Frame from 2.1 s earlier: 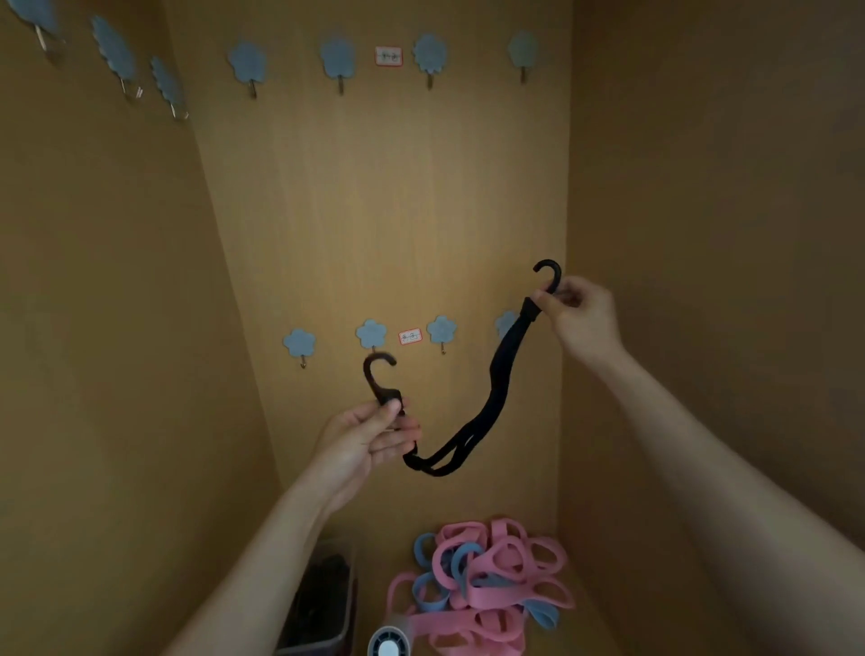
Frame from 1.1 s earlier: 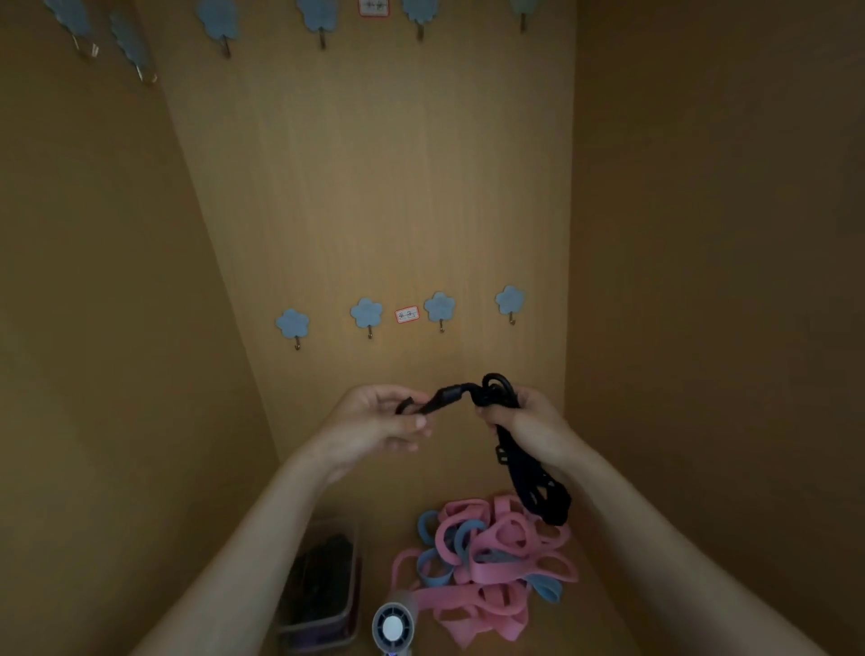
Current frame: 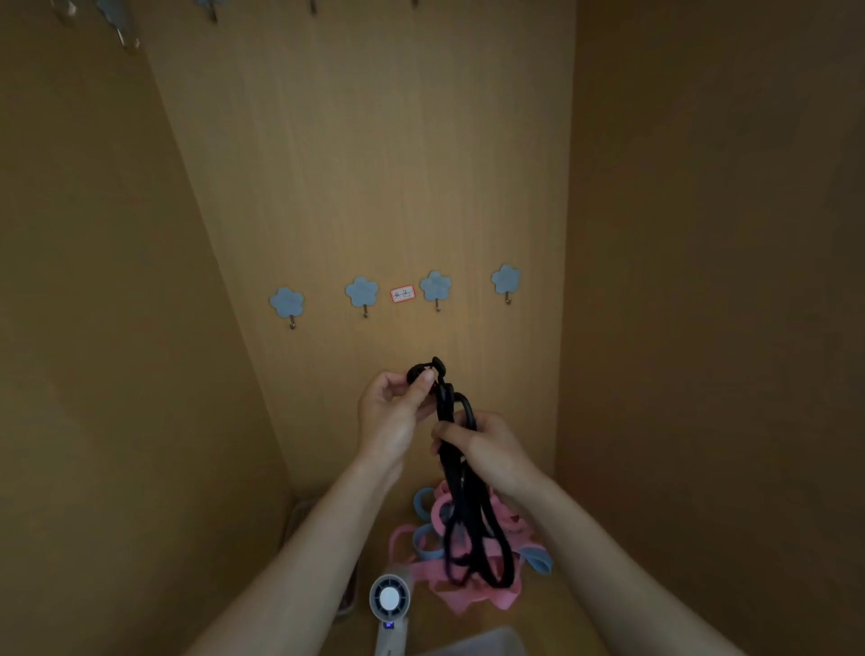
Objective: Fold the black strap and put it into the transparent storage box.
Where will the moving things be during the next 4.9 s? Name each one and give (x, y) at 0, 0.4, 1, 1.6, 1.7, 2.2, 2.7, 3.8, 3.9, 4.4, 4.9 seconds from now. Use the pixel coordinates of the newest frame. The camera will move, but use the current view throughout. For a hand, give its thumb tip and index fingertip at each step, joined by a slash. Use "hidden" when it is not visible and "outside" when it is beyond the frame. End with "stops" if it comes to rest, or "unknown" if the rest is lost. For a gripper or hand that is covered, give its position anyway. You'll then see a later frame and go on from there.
black strap with hooks: (462, 480) (485, 477) (496, 486) (477, 469) (489, 473) (468, 508) (502, 550) (463, 504) (461, 516) (466, 500) (421, 447)
left hand: (431, 375)/(416, 387) (418, 374)/(431, 377) (453, 445)/(428, 445) (435, 397)/(441, 402) (441, 414)/(449, 415) (455, 478)/(462, 498) (426, 472)/(439, 483) (425, 473)/(423, 487) (425, 498)/(425, 508) (432, 456)/(428, 472) (382, 408)/(391, 401)
right hand: (437, 428)/(435, 443) (462, 432)/(475, 433) (466, 451)/(475, 443) (455, 464)/(471, 452) (467, 469)/(486, 447) (472, 503)/(479, 482) (551, 395)/(550, 399) (470, 505)/(471, 522) (473, 514)/(483, 519) (440, 467)/(445, 481) (467, 529)/(463, 525)

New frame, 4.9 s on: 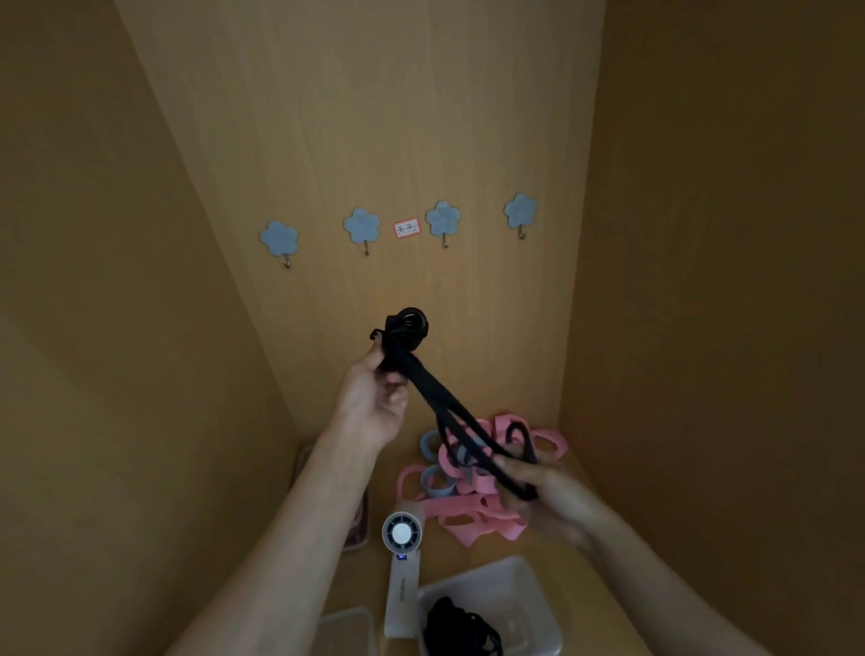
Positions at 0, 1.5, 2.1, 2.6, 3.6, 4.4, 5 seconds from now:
black strap with hooks: (432, 390) (423, 378) (476, 488) (458, 391) (478, 464) (505, 593) (495, 620)
left hand: (389, 350)/(398, 344) (394, 363)/(403, 356) (472, 474)/(467, 485) (436, 392)/(445, 394) (464, 478)/(471, 474) (475, 593)/(473, 550) outside/(486, 567)
right hand: (484, 469)/(478, 466) (520, 539)/(496, 514) (533, 409)/(535, 381) (483, 446)/(487, 443) (506, 482)/(510, 456) (517, 622)/(499, 576) outside/(511, 606)

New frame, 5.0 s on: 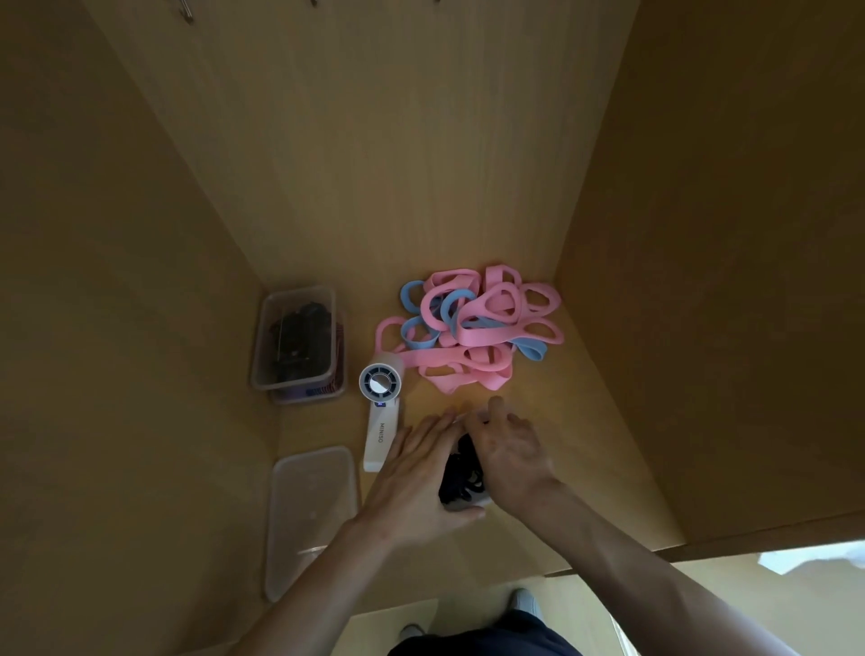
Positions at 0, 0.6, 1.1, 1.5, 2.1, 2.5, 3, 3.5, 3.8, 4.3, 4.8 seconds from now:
transparent box lid: (311, 517) (311, 517) (311, 517) (301, 523) (298, 531) (302, 535) (289, 532) (352, 485) (452, 466) (468, 456) (467, 457)
left hand: (488, 509)/(467, 415) (485, 506)/(461, 418) (375, 485)/(358, 443) (308, 625)/(302, 588) (322, 613)/(292, 571) (316, 608)/(282, 565) (307, 610)/(268, 567) (300, 528)/(298, 499) (385, 476)/(381, 457) (435, 458)/(408, 423) (459, 512)/(401, 429)
right hand: (497, 499)/(488, 446) (491, 463)/(455, 428) (451, 463)/(436, 454) (329, 599)/(317, 582) (344, 583)/(340, 591) (355, 560)/(347, 542) (358, 557)/(351, 520) (420, 488)/(422, 482) (515, 435)/(509, 419) (537, 442)/(529, 427) (535, 445)/(527, 434)

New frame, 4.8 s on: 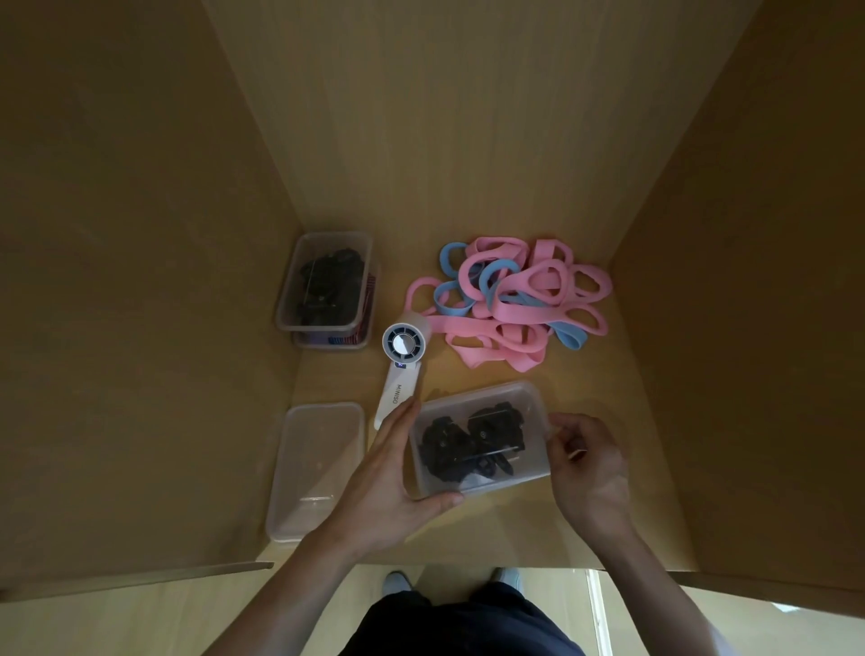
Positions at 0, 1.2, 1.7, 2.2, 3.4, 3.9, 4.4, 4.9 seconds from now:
black strap with hooks: (496, 430) (496, 430) (496, 430) (496, 430) (483, 442) (492, 443) (497, 424) (495, 407)
transparent storage box: (481, 442) (481, 442) (481, 442) (481, 442) (472, 448) (477, 446) (480, 428) (477, 418)
transparent box lid: (481, 438) (480, 436) (485, 435) (488, 436) (472, 445) (476, 443) (480, 424) (477, 413)
left hand: (463, 492)/(417, 395) (488, 488)/(452, 380) (495, 487)/(468, 381) (507, 487)/(476, 384) (457, 508)/(418, 385) (468, 502)/(436, 396) (471, 490)/(427, 376) (401, 368)/(412, 364)
right hand: (555, 438)/(549, 425) (536, 449)/(517, 391) (518, 426)/(514, 384) (522, 428)/(512, 385) (475, 515)/(452, 414) (472, 510)/(461, 416) (483, 486)/(461, 388) (459, 452)/(473, 346)

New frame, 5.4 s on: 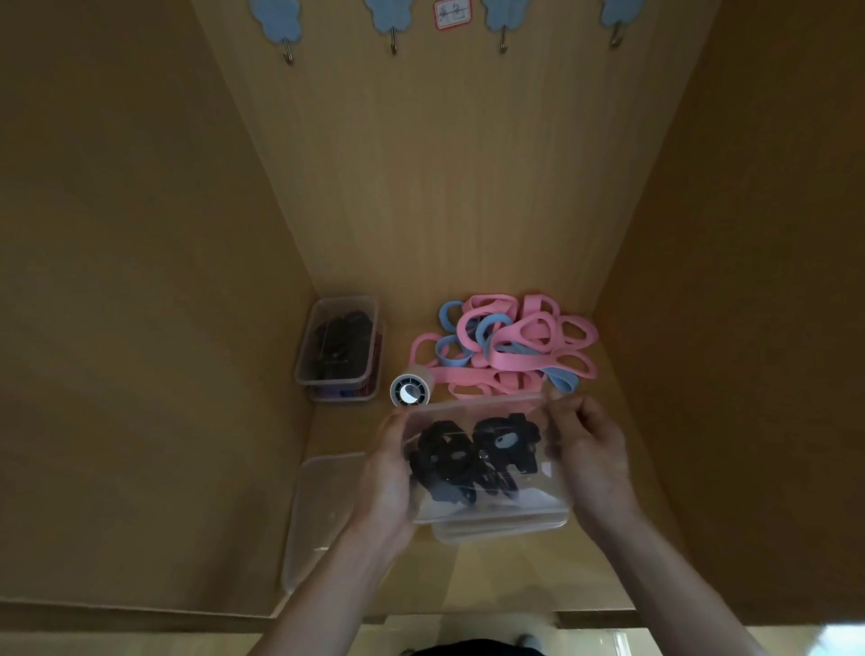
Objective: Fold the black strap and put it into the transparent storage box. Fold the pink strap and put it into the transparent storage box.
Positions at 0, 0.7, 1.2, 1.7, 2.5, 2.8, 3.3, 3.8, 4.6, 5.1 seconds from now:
black strap with hooks: (507, 444) (496, 420) (488, 416) (389, 371) (339, 309) stops
transparent storage box: (484, 461) (475, 434) (476, 428) (387, 379) (343, 323) (339, 323) stops
transparent box lid: (484, 456) (475, 429) (476, 422) (387, 371) (342, 316) (338, 316) stops
transparent storage box: (500, 521) (500, 521) (500, 521) (500, 521) (500, 521) (500, 521) (499, 483) (522, 505) (513, 511) (513, 511)
pink strap with loop ends: (539, 360) (539, 360) (539, 360) (539, 360) (539, 360) (539, 360) (539, 360) (539, 360) (563, 293) (572, 317)
left hand: (409, 411)/(435, 417) (396, 396)/(429, 403) (507, 485)/(468, 369) (422, 416)/(349, 342) (365, 341)/(315, 298) (360, 327)/(317, 278) (499, 533)/(464, 430) (530, 566)/(490, 448) (483, 392)/(496, 375) (571, 341)/(577, 348)
right hand: (546, 389)/(549, 426) (546, 404)/(515, 385) (537, 396)/(504, 390) (418, 344)/(400, 345) (363, 289)/(361, 307) (402, 277)/(400, 294) (542, 458)/(538, 427) (553, 439)/(548, 427) (556, 277)/(562, 277) (573, 234)/(584, 250)

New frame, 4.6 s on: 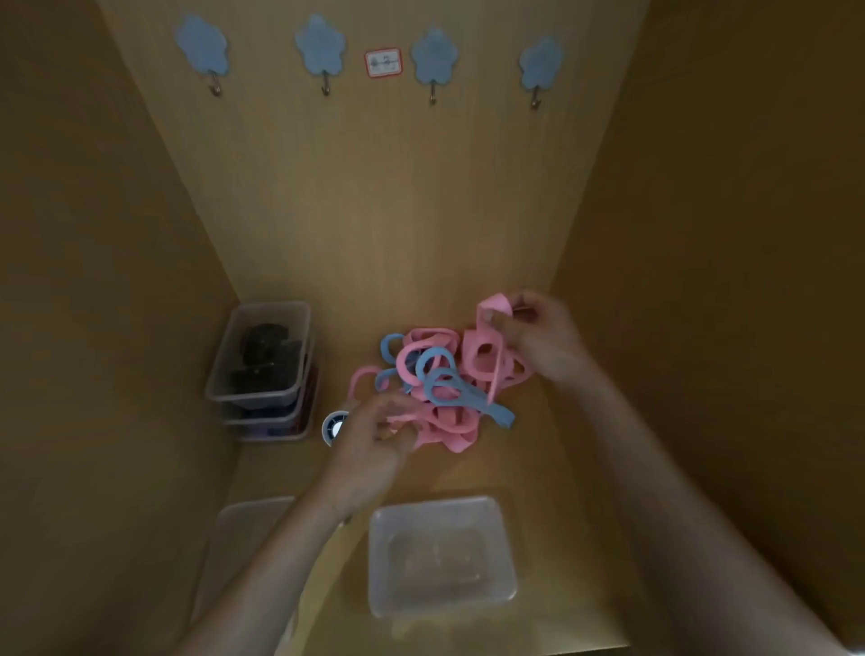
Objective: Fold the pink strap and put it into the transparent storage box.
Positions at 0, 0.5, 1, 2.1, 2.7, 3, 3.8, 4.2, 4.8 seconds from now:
pink strap with loop ends: (493, 331) (498, 357) (479, 401) (433, 458) (394, 485) (365, 481) (370, 477) (392, 455) (372, 436)
pink strap with loop ends: hidden hidden hidden (506, 367) (506, 367) (506, 361) (499, 335) (512, 310) (461, 266)
left hand: (412, 431)/(425, 413) (494, 382)/(503, 386) (477, 432)/(504, 402) (441, 402)/(471, 404) (407, 474)/(421, 453) (384, 467)/(395, 441) (393, 453)/(409, 435) (408, 442)/(421, 417) (389, 392)/(398, 392)
right hand: (485, 316)/(491, 315) (494, 278)/(505, 294) (472, 295)/(481, 323) (444, 468)/(433, 461) (497, 388)/(501, 380) (487, 377)/(497, 371) (505, 342)/(506, 347) (531, 265)/(526, 262) (502, 163)/(513, 169)

